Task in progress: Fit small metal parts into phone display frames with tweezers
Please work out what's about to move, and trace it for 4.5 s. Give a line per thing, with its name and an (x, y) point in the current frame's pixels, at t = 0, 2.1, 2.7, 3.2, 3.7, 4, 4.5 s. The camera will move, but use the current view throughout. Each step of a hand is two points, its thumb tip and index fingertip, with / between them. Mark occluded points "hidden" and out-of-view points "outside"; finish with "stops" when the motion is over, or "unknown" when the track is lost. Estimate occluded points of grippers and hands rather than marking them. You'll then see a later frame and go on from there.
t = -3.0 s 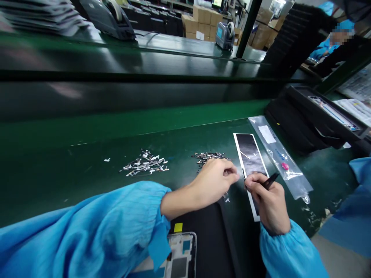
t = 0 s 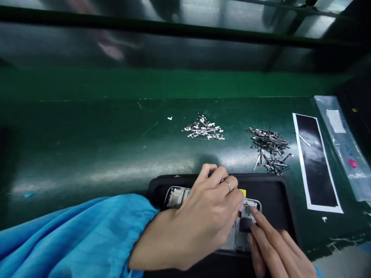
left hand: (238, 198)/(234, 212) (233, 205)/(233, 208) (234, 201)/(233, 208) (230, 203)/(231, 209) (223, 210)/(230, 209) (225, 206)/(233, 207) (229, 208)/(233, 209)

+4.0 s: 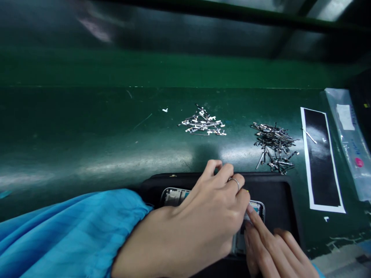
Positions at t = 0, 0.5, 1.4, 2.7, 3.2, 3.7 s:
left hand: (227, 209)/(234, 209) (230, 211)/(234, 211) (240, 210)/(237, 211) (222, 208)/(233, 210) (226, 205)/(231, 212) (222, 204)/(226, 210)
right hand: (256, 245)/(243, 228) (253, 245)/(242, 227) (252, 243)/(240, 230) (252, 242)/(243, 230) (247, 238)/(242, 225) (247, 236)/(239, 226)

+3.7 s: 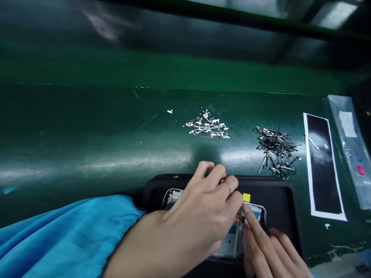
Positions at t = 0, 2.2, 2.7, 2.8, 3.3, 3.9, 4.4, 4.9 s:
black tweezers: hidden hidden hidden hidden (318, 200) (316, 200) (328, 197) (335, 197)
black foam tray: (223, 231) (109, 195) hidden hidden hidden hidden hidden hidden
phone display frame: (214, 224) (49, 186) hidden hidden hidden hidden hidden hidden
black foam tray: hidden (169, 213) (207, 212) (211, 212) (225, 212) stops
phone display frame: hidden (150, 236) (189, 228) (195, 227) (217, 222) stops
left hand: (224, 207)/(228, 214) outside unknown

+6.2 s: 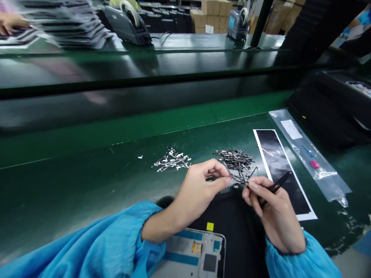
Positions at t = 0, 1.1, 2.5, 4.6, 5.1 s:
black tweezers: (276, 186) (286, 187) (303, 227) hidden hidden
thin metal strip part: (239, 181) (244, 183) (238, 216) (240, 271) (237, 263)
left hand: (231, 180)/(230, 179) (237, 183)/(238, 185) (241, 222)/(246, 235) (242, 251)/(241, 263) (240, 249)/(237, 256)
right hand: (251, 182)/(248, 189) (256, 178)/(255, 183) (265, 209)/(254, 223) unknown

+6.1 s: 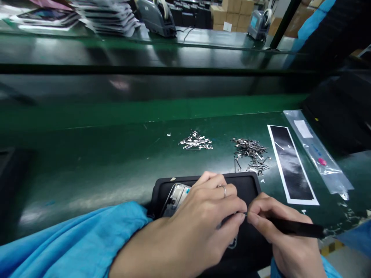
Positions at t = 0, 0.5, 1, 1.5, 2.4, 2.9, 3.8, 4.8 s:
black tweezers: (292, 228) outside (244, 275) (254, 236) (258, 223) (229, 251) (225, 246) (225, 248)
phone display frame: (197, 216) (207, 216) (206, 214) (206, 212) (205, 208) stops
thin metal strip part: (246, 214) (216, 194) hidden hidden hidden hidden hidden hidden
left hand: (240, 209)/(244, 222) (212, 186)/(209, 196) (228, 193)/(224, 201) (225, 200)/(229, 209) (220, 186)/(220, 194) (219, 186)/(217, 195) (218, 192)/(217, 197) (217, 194)/(218, 196)
right hand: (251, 210)/(254, 225) (241, 254)/(227, 246) (253, 245)/(236, 234) (244, 217)/(234, 207) (247, 208)/(242, 203) (245, 224)/(227, 207) (238, 225)/(225, 208) (240, 225)/(224, 207)

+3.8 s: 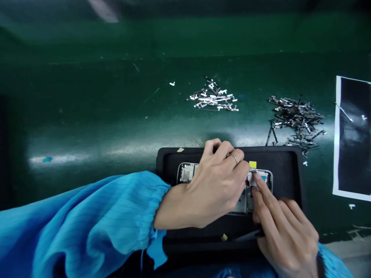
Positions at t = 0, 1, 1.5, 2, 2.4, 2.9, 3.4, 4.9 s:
black tweezers: (249, 236) (250, 240) (259, 246) (255, 240) (257, 239) (252, 242) (250, 236) (237, 236)
left hand: (245, 174)/(240, 177) (242, 175)/(242, 177) (240, 175)/(240, 179) (244, 173)/(245, 175) (250, 179)/(245, 178) (237, 170)/(238, 171) (237, 168)/(240, 172) (222, 162)/(221, 174)
right hand: (267, 215)/(250, 192) (270, 217)/(250, 191) (275, 217)/(252, 193) (278, 213)/(250, 192) (278, 213)/(251, 193) (278, 216)/(250, 193) (272, 212)/(251, 187) (254, 210)/(236, 187)

